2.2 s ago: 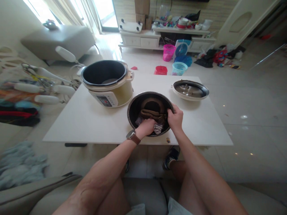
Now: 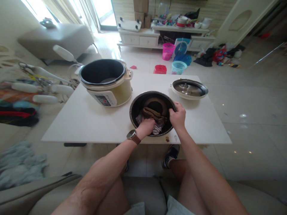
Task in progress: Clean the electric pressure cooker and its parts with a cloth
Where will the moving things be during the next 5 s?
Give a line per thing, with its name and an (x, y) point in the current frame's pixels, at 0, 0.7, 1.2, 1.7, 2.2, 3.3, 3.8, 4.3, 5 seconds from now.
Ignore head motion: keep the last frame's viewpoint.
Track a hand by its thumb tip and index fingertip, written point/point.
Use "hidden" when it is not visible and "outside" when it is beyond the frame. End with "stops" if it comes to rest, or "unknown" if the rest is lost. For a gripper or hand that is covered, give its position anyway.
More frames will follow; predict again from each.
copper-colored inner pot with black lining: (153, 113) (153, 113) (153, 113) (153, 113) (153, 113) (154, 112) (153, 113) (159, 110) (158, 118)
gray-brown patterned cloth: hidden (153, 118) (153, 118) (153, 118) (153, 118) (153, 118) (158, 115) (146, 104) (150, 105)
right hand: (171, 109)/(167, 101) (171, 109)/(167, 101) (171, 109)/(167, 101) (171, 109)/(167, 101) (171, 109)/(167, 101) (172, 108)/(168, 104) (170, 107)/(167, 106) (174, 107)/(173, 109) (169, 101)/(167, 98)

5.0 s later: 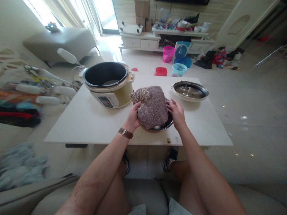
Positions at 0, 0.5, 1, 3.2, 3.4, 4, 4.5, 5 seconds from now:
copper-colored inner pot with black lining: (159, 119) (152, 114) (159, 115) (156, 112) (157, 110) (166, 117) (159, 112) (153, 112)
gray-brown patterned cloth: (152, 106) (163, 107) (162, 105) (182, 104) (191, 96) (158, 119) (154, 117) (166, 109)
left hand: (142, 101)/(148, 101) (139, 105)/(135, 101) (146, 110)/(147, 103) (143, 111)/(146, 98) (143, 110)/(147, 98) (147, 115)/(155, 101) (143, 113)/(146, 100) (140, 114)/(140, 104)
right hand: (170, 103)/(168, 100) (167, 106)/(166, 104) (159, 113)/(158, 109) (185, 105)/(189, 103) (177, 107)/(179, 103) (161, 124)/(160, 123) (157, 121)/(156, 121) (169, 108)/(169, 107)

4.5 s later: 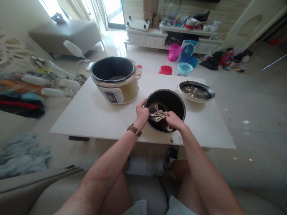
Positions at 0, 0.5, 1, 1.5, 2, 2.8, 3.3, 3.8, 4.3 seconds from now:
copper-colored inner pot with black lining: (165, 111) (158, 110) (161, 111) (160, 107) (159, 111) stops
gray-brown patterned cloth: (160, 116) (172, 108) (181, 104) (206, 101) (171, 96) (180, 96) (171, 98) (170, 100) (178, 97)
left hand: (149, 111)/(153, 98) (146, 111)/(146, 102) (157, 118)/(159, 114) (159, 111)/(151, 115) (152, 100)/(141, 108) (151, 98)/(138, 108) stops
right hand: (163, 120)/(161, 120) (175, 107)/(175, 106) (183, 105)/(184, 102) (207, 104)/(214, 99) (174, 111)/(173, 106) (177, 107)/(176, 104) (171, 109)/(170, 102) (170, 113)/(168, 110) (176, 105)/(174, 102)

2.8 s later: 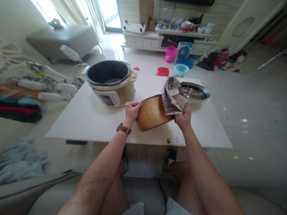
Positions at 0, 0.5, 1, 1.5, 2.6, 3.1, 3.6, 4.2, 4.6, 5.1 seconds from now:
copper-colored inner pot with black lining: (155, 112) (154, 114) (153, 113) (154, 112) (149, 117) (155, 112) (154, 112) (152, 113) (155, 112) (155, 112)
gray-brown patterned cloth: (174, 97) (165, 99) (164, 101) (172, 98) (158, 106) (174, 97) (174, 98) (161, 99) (175, 97) (175, 98)
left hand: (145, 100)/(133, 110) (146, 101)/(134, 111) (144, 99)/(133, 110) (144, 101)/(133, 111) (143, 101)/(134, 110) (141, 102)/(133, 111) (142, 99)/(133, 109) (143, 101)/(133, 110) (139, 103)/(132, 112) (145, 102)/(135, 110)
right hand: (172, 108)/(171, 105) (165, 110)/(164, 103) (164, 114)/(162, 111) (170, 106)/(169, 103) (159, 119)/(155, 114) (173, 105)/(170, 103) (173, 104)/(171, 102) (166, 111)/(163, 102) (173, 104)/(172, 104) (174, 106)/(172, 105)

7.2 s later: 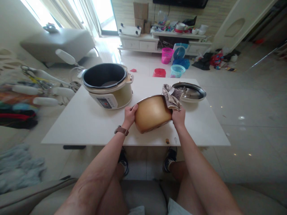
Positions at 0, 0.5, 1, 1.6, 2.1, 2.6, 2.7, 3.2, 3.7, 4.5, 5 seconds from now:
copper-colored inner pot with black lining: (153, 113) (154, 113) (148, 125) (154, 113) stops
gray-brown patterned cloth: (172, 97) (174, 98) (152, 106) (174, 98) stops
left hand: (139, 104)/(131, 114) (141, 102)/(133, 111) (143, 105)/(137, 111) (138, 104)/(132, 114) (140, 102)/(133, 111) stops
right hand: (172, 105)/(170, 104) (173, 105)/(171, 104) (155, 118)/(149, 109) (172, 104)/(170, 104) stops

